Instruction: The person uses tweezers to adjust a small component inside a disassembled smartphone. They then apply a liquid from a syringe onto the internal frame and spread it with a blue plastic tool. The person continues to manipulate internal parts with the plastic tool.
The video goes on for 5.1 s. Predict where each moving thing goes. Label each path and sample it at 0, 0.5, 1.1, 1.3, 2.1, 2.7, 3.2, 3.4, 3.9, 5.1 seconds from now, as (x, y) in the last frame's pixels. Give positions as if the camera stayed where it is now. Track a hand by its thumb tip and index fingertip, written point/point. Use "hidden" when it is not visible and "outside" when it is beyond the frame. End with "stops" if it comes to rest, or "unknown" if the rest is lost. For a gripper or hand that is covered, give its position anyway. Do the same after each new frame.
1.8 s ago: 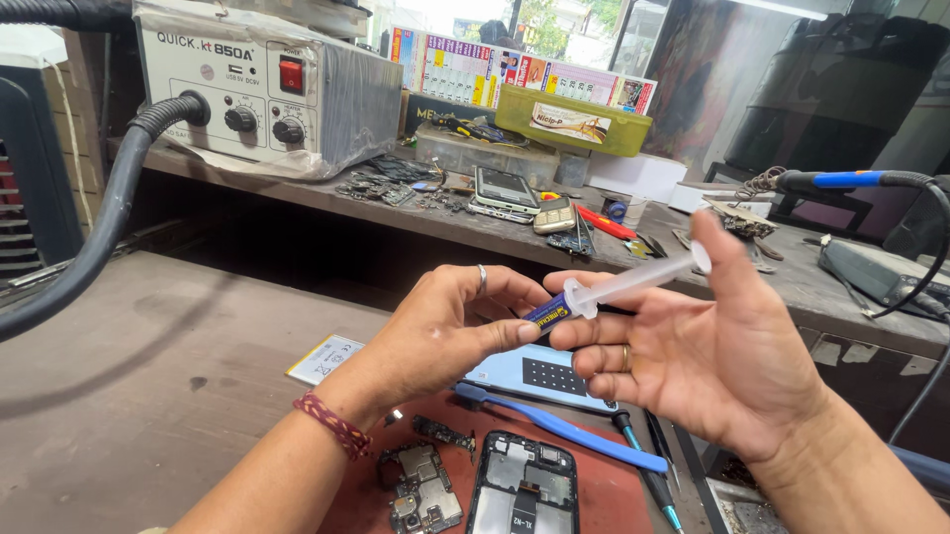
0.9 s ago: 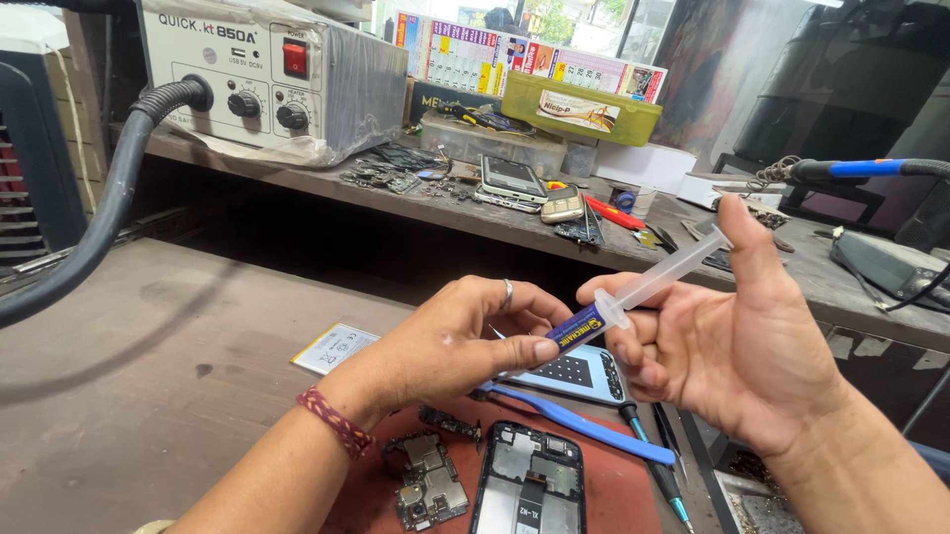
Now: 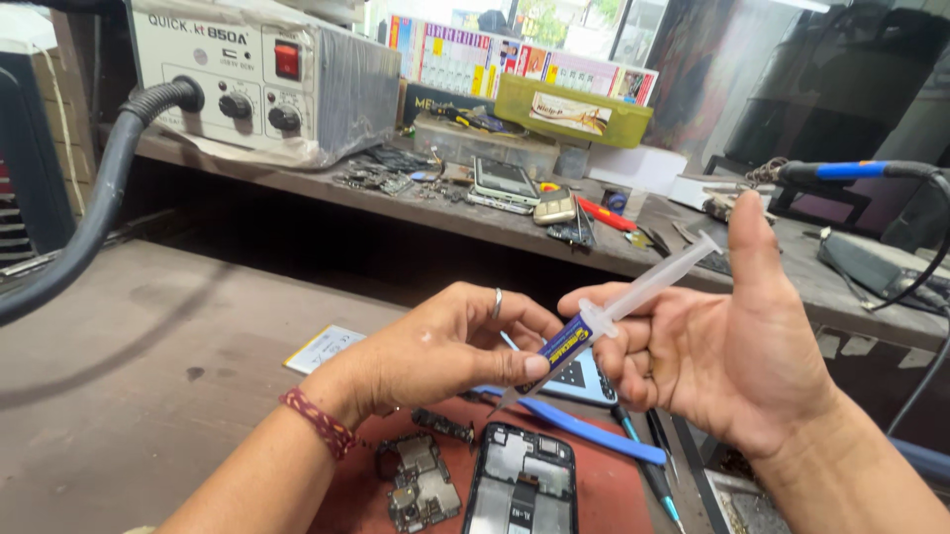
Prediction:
clear syringe with blue label: (600, 319) (593, 312) (589, 307) (576, 294) (583, 359) (557, 469) (585, 490) (581, 488) (578, 526) (591, 497)
left hand: (546, 371)/(568, 348) (538, 364)/(560, 344) (533, 359)/(556, 341) (532, 350)/(550, 333) (518, 380)/(518, 371) (508, 447)/(527, 414) (474, 458)/(491, 431) outside/(467, 499) outside outside
right hand: (773, 200)/(585, 314) (727, 216)/(563, 312) (729, 199)/(564, 303) (638, 248)/(556, 282) (583, 385)/(668, 231) (552, 532)/(625, 292) outside/(662, 302) outside/(663, 296) outside/(671, 308) outside/(697, 323)

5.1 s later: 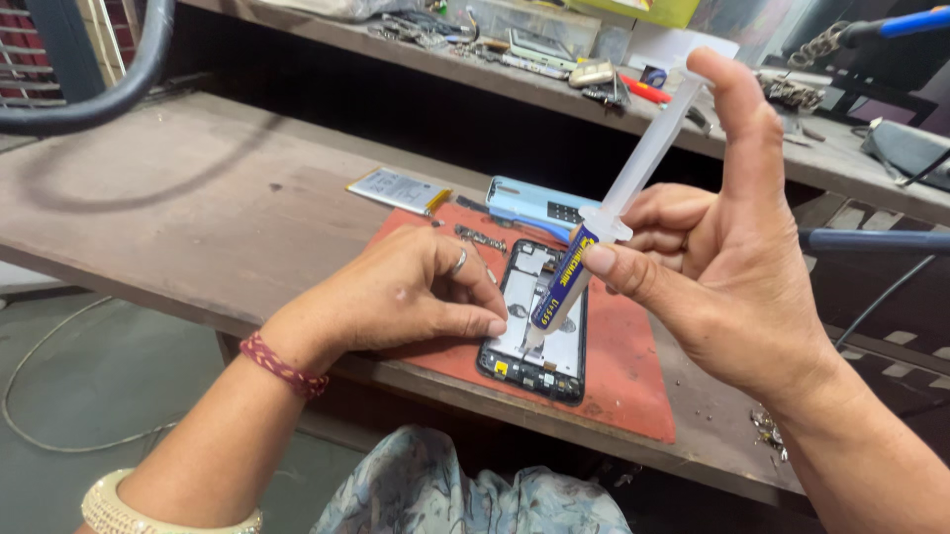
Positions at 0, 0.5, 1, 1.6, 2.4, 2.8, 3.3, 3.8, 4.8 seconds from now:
clear syringe with blue label: (607, 221) (597, 222) (598, 220) (577, 219) (566, 209) (561, 207) (560, 209) (560, 213) (567, 214)
right hand: (594, 257)/(712, 67) (578, 258)/(691, 60) (582, 259)/(688, 59) (564, 261)/(664, 53) (553, 253)/(652, 49) (548, 250)/(649, 46) (544, 247)/(649, 40) (543, 253)/(643, 44) (553, 257)/(649, 44)

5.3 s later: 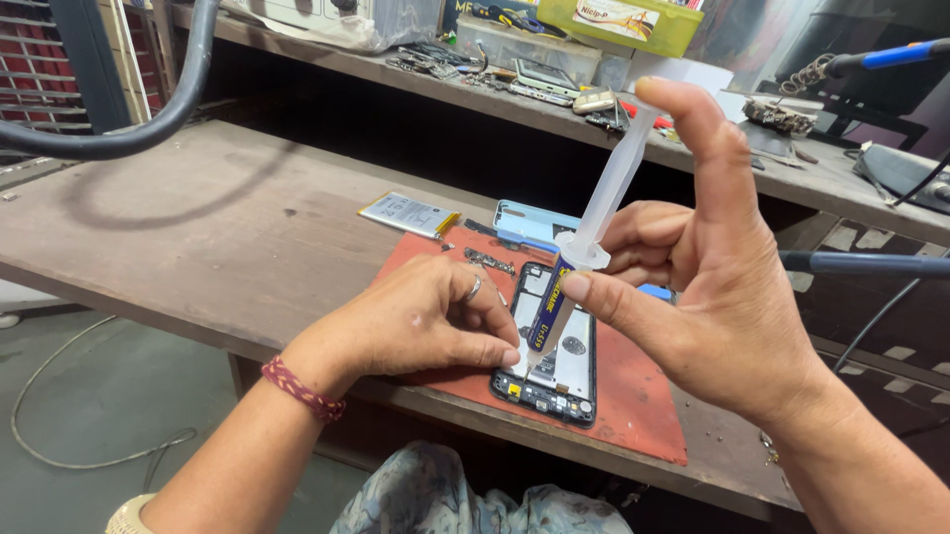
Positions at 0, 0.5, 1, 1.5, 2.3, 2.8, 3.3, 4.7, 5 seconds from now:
clear syringe with blue label: (583, 246) (596, 252) (603, 256) (616, 256) (629, 262) (623, 265) (616, 265) (642, 171) (622, 170)
left hand: (511, 366)/(511, 346) (510, 363)/(506, 345) (507, 352)/(506, 336) (505, 357)/(504, 341) (536, 366)/(541, 351) (536, 370)/(538, 356) (536, 369)/(540, 354) (531, 292)/(559, 255) (531, 284)/(555, 260)
right hand: (570, 289)/(659, 88) (579, 292)/(666, 90) (591, 296)/(666, 99) (601, 295)/(682, 98) (615, 303)/(691, 106) (610, 302)/(686, 111) (601, 303)/(678, 105) (624, 193)/(716, 64) (602, 192)/(688, 63)

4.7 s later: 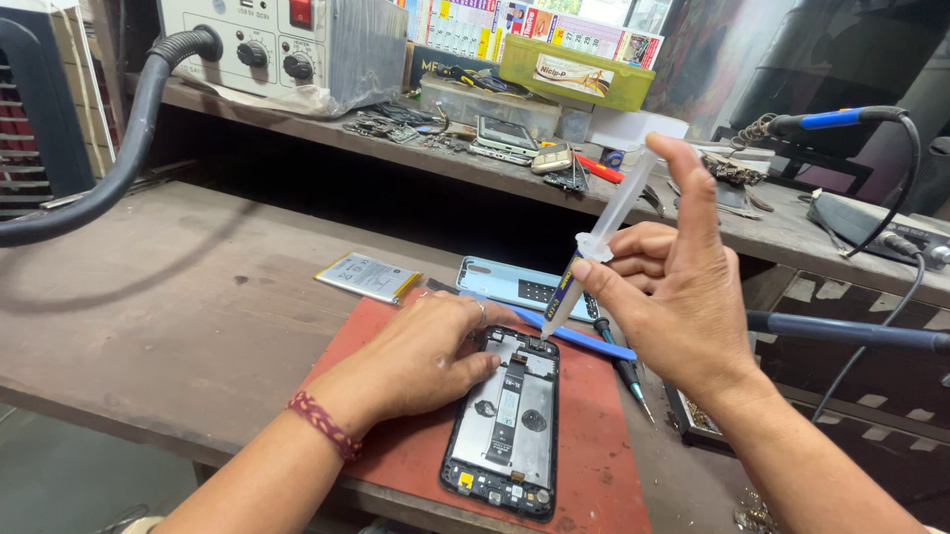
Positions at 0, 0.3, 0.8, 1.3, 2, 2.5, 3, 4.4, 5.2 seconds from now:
clear syringe with blue label: (595, 245) (575, 243) (571, 239) (575, 251) (574, 255) (581, 245) (571, 243) (585, 249) (578, 215)
left hand: (495, 364)/(523, 323) (495, 356)/(519, 328) (513, 380)/(513, 328) (503, 384)/(510, 336) (505, 385)/(512, 339) (505, 384)/(512, 332) (510, 386)/(497, 296) (507, 386)/(497, 306) (480, 317)/(499, 272)
right hand: (580, 266)/(655, 145) (559, 264)/(629, 143) (554, 260)/(623, 150) (562, 268)/(632, 164) (559, 269)/(630, 163) (567, 264)/(644, 159) (556, 263)/(628, 161) (571, 264)/(643, 154) (565, 243)/(638, 105)

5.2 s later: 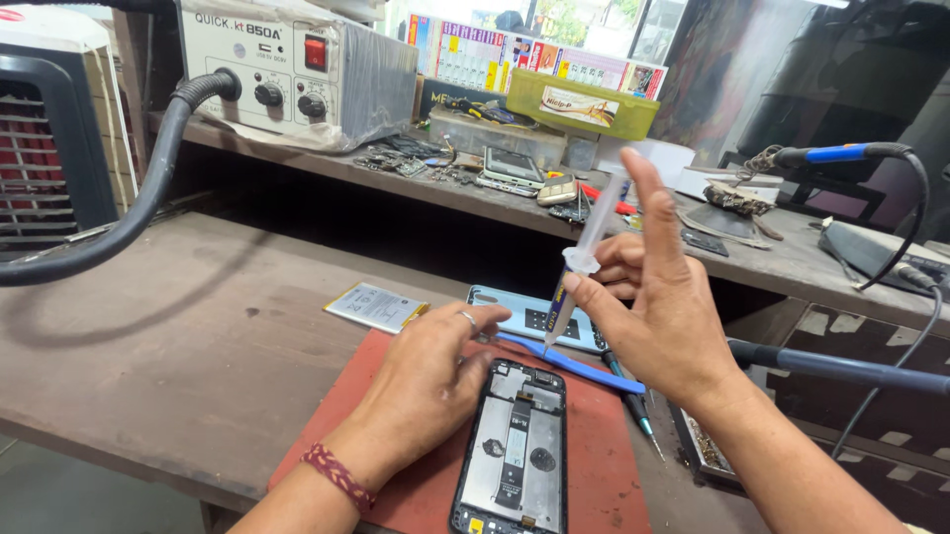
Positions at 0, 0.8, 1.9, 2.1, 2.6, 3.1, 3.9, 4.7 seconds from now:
clear syringe with blue label: (583, 255) (553, 296) (619, 138) (605, 146) (614, 210) (622, 224) (621, 235) (621, 235)
left hand: (486, 354)/(506, 309) (464, 331)/(488, 316) (545, 212)/(547, 186) (557, 200)/(556, 172) (555, 229)/(554, 206) (547, 244)/(550, 214) (497, 333)/(502, 324) (484, 362)/(490, 315)
right hand: (571, 282)/(640, 151) (552, 316)/(510, 200) (623, 167)/(619, 123) (613, 168)/(604, 134) (622, 216)/(594, 199) (643, 242)/(597, 213) (553, 367)/(550, 340) (590, 400)/(579, 389)

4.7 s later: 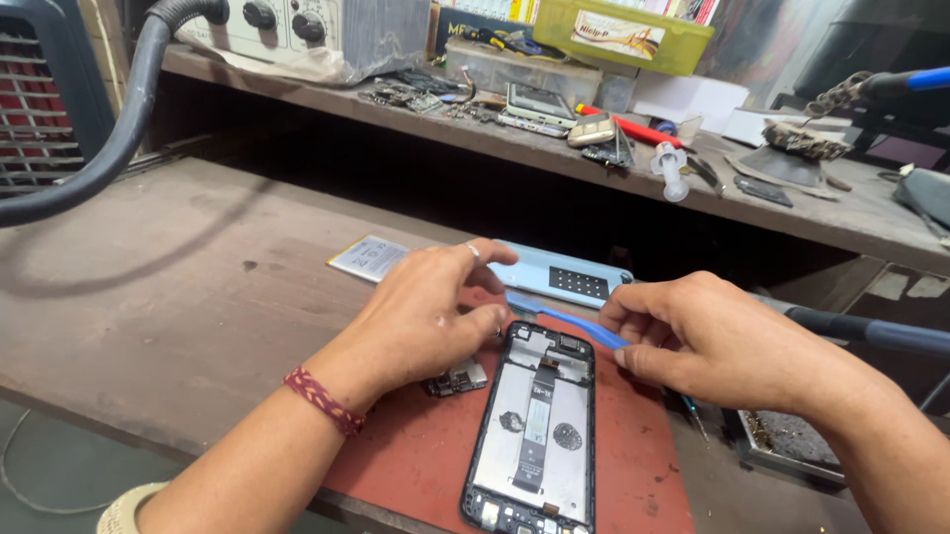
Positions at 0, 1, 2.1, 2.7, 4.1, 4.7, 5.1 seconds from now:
blue plastic brush tool: (597, 331) (598, 337) (594, 350) (602, 344) (600, 335) (607, 335) (620, 333)
left hand: (501, 313)/(508, 260) (529, 384)/(530, 261) (532, 386)/(535, 266) (526, 387)/(533, 314) (493, 317)/(527, 286) (499, 340)/(529, 284) (496, 338)/(522, 279)
right hand: (623, 358)/(609, 345) (607, 349)/(597, 347) (600, 358)/(568, 345) (591, 347)/(561, 328) (588, 340)/(567, 323) (590, 339)/(559, 316) (593, 332)/(568, 314)

